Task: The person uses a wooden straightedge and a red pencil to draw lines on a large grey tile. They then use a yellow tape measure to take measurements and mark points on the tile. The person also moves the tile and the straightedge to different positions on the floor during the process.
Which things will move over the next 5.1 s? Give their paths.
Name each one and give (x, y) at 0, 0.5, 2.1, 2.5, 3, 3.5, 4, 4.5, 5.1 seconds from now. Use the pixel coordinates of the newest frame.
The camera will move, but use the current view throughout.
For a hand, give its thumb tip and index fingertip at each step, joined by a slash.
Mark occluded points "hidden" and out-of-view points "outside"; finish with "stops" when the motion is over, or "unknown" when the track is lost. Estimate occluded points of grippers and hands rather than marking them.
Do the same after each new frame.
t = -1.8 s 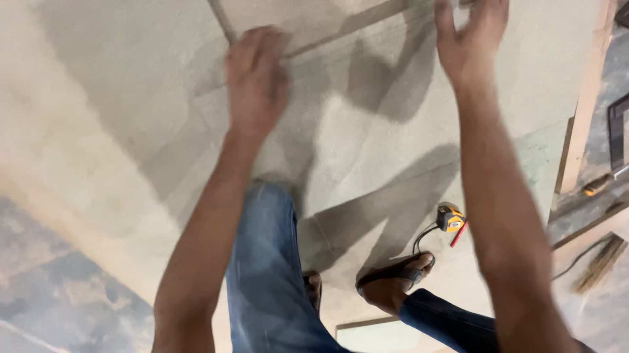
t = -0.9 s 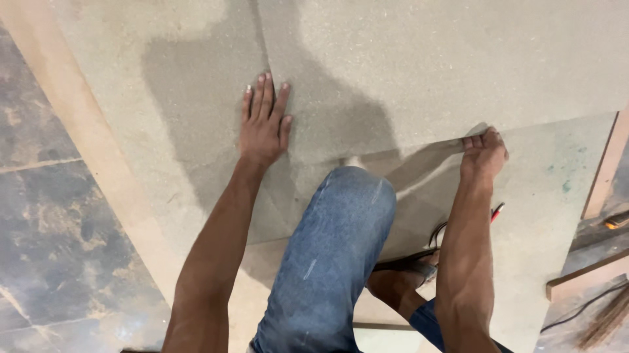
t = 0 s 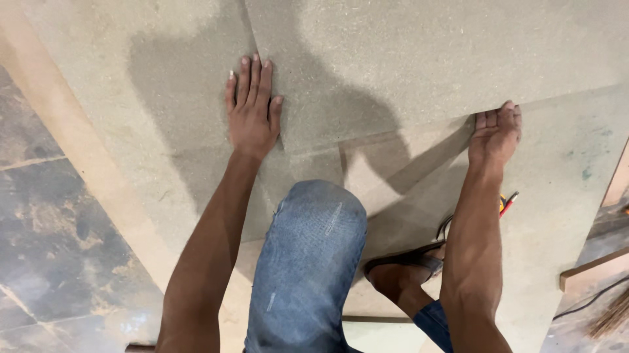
large grey tile: (442, 54) (447, 57) (490, 80) (459, 53) stops
wooden straightedge: (599, 269) (599, 269) hidden (561, 194) (394, 109) (328, 113) (313, 100) (309, 85) (310, 93)
left hand: (277, 94)/(265, 61) (270, 95)/(258, 62) (276, 63)/(259, 25) (295, 60)/(283, 16) (292, 59)/(287, 18) (296, 59)/(277, 16) (280, 56)/(273, 4) (283, 57)/(271, 12) (281, 58)/(273, 14)

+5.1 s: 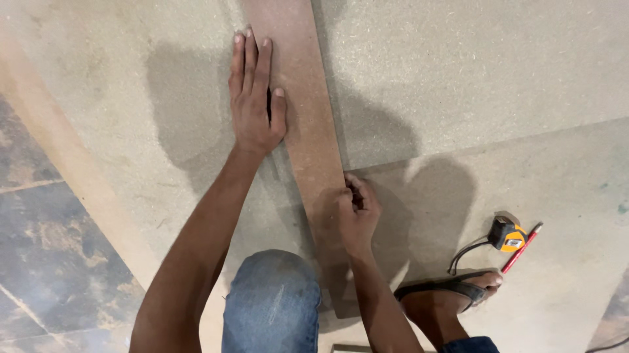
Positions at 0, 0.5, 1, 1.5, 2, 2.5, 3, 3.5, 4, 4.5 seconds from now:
wooden straightedge: (303, 123) (307, 126) (307, 126) (311, 135) (313, 138) (313, 139) (314, 139) (310, 129) (296, 81) (299, 86)
left hand: (275, 85)/(265, 42) (274, 83)/(266, 41) (275, 82)/(267, 39) (273, 83)/(263, 42) (268, 87)/(260, 43) (269, 88)/(259, 45) (271, 89)/(259, 47) (274, 90)/(264, 49) (278, 97)/(268, 55) (277, 95)/(264, 53)
right hand: (345, 190)/(347, 175) (346, 190)/(346, 175) (349, 188)/(347, 174) (346, 190)/(347, 177) (341, 194)/(344, 180) (343, 192)/(343, 179) (344, 193)/(345, 180) (346, 192)/(349, 186) (344, 144)/(350, 135) (298, 56)/(305, 5)

